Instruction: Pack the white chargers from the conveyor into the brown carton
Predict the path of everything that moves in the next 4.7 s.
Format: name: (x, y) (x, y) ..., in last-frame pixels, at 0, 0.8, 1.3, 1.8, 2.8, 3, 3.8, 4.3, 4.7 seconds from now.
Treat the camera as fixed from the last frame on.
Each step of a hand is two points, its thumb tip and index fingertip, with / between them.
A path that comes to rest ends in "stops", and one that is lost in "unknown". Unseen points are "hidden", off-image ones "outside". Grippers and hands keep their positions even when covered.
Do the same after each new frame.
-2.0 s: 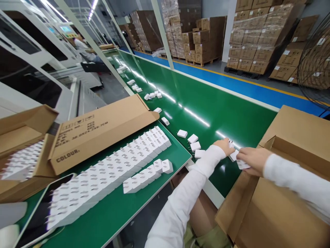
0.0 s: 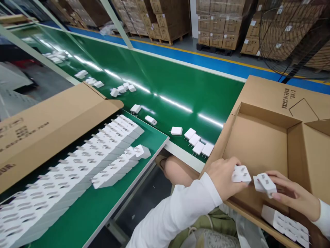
pair of white chargers: (241, 175) (249, 202) hidden hidden hidden hidden hidden hidden hidden
pair of white chargers: (265, 184) (266, 211) hidden hidden hidden hidden hidden hidden hidden
pair of white chargers: (192, 136) (192, 136) (191, 134) (188, 139) (176, 163) (190, 169) hidden hidden hidden
pair of white chargers: (203, 149) (203, 149) (199, 149) (197, 144) (205, 142) (245, 151) (235, 168) (221, 180) (224, 180)
pair of white chargers: hidden hidden hidden hidden (194, 141) (194, 141) (194, 141) (202, 141) (207, 156)
left hand: (251, 186)/(242, 170) (259, 210)/(258, 196) (192, 141)/(191, 133) (196, 129)/(195, 124) (186, 170)/(183, 153) (201, 178)/(203, 153) (204, 169)/(216, 169) (194, 146)/(199, 136) (205, 160)/(201, 149)
right hand: (268, 196)/(259, 185) (280, 202)/(261, 192) (203, 155)/(210, 145) (201, 152)/(205, 145) (207, 144)/(204, 135) (246, 143)/(233, 145) (234, 169)/(235, 160) (224, 184)/(220, 173) (223, 184)/(221, 176)

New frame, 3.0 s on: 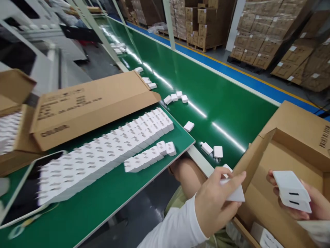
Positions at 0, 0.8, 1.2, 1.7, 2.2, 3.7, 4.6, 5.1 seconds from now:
pair of white chargers: (292, 190) (267, 202) (247, 210) (249, 211) (245, 215) hidden hidden hidden
pair of white chargers: (212, 150) (212, 150) (222, 155) (226, 173) (224, 166) (283, 228) outside hidden
pair of white chargers: hidden hidden hidden (231, 161) (232, 160) outside outside hidden
left hand: (237, 203)/(246, 177) (236, 192)/(247, 196) (217, 159)/(223, 150) (227, 178)/(223, 164) (223, 171)/(221, 165) outside/(295, 216) outside (275, 201)/(286, 189)
right hand: (290, 180)/(268, 175) (266, 202)/(264, 191) (250, 215)/(245, 201) (249, 215)/(244, 204) (242, 169)/(240, 163) outside outside unknown

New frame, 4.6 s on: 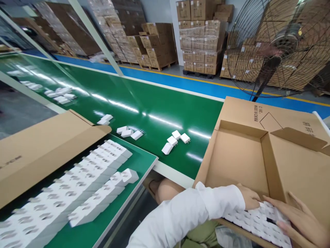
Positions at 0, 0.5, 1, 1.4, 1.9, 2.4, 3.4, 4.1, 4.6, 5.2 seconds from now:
pair of white chargers: (170, 145) (170, 145) (170, 145) (178, 148) (176, 148) (141, 186) hidden hidden hidden hidden
pair of white chargers: (181, 136) (181, 136) (181, 136) (186, 140) (188, 140) (170, 177) (235, 194) (227, 168) hidden hidden
white charger: hidden hidden hidden hidden hidden (158, 146) (158, 146) (158, 146) (173, 153) (194, 177)
white charger: (137, 135) (137, 135) (137, 135) (137, 135) (137, 135) (137, 135) (137, 135) (137, 135) (137, 135) (185, 173)
left hand: (259, 205)/(263, 204) (221, 175)/(228, 162) (197, 160)/(197, 149) (185, 150)/(178, 145) (182, 155)/(177, 143) (178, 185)/(174, 170) unknown

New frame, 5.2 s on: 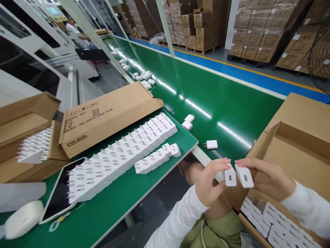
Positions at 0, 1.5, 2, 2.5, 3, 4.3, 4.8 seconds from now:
white charger: (212, 145) (227, 179) (215, 169) (205, 153) hidden hidden hidden
white charger: (189, 118) (189, 118) (189, 118) (199, 134) (273, 171) hidden hidden
white charger: (187, 125) (187, 125) (187, 125) (187, 125) hidden (304, 197) hidden
open brown carton: (296, 172) (295, 178) (280, 168) (284, 163) stops
left hand: (230, 181)/(232, 170) (227, 178)/(228, 173) (219, 172)/(224, 173) (205, 159)/(209, 150) (215, 150)/(216, 148) (298, 206)/(296, 192) (314, 206)/(316, 201)
right hand: (244, 175)/(236, 164) (259, 154)/(255, 159) (256, 141)/(248, 145) (217, 134)/(209, 135) (271, 189)/(265, 172) unknown

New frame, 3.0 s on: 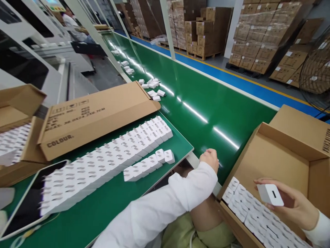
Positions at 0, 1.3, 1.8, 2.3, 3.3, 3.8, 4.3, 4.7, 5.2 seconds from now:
short row of white chargers: (136, 171) (136, 171) (136, 171) (136, 171) (136, 173) (179, 184) (243, 200) (269, 225) (258, 200)
row of four white chargers: (161, 158) (161, 158) (161, 158) (161, 158) (158, 168) (267, 196) (283, 219) (285, 228) (293, 198)
left hand: (211, 159)/(211, 156) (290, 221)/(288, 206) (305, 221)/(307, 216) (126, 186)/(126, 168) (138, 179)/(141, 165) unknown

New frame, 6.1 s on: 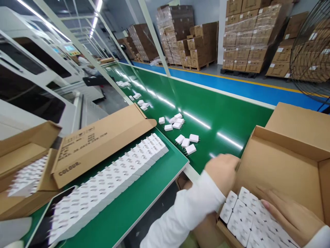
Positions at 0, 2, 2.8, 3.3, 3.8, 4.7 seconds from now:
bunch of white chargers: (186, 143) (198, 157) (189, 185) (161, 183) (137, 181) (281, 181)
left hand: (225, 169)/(233, 163) (206, 164)/(201, 159) (199, 195)/(198, 171) (151, 182)/(156, 172) (153, 187)/(145, 173) (201, 160)/(202, 155)

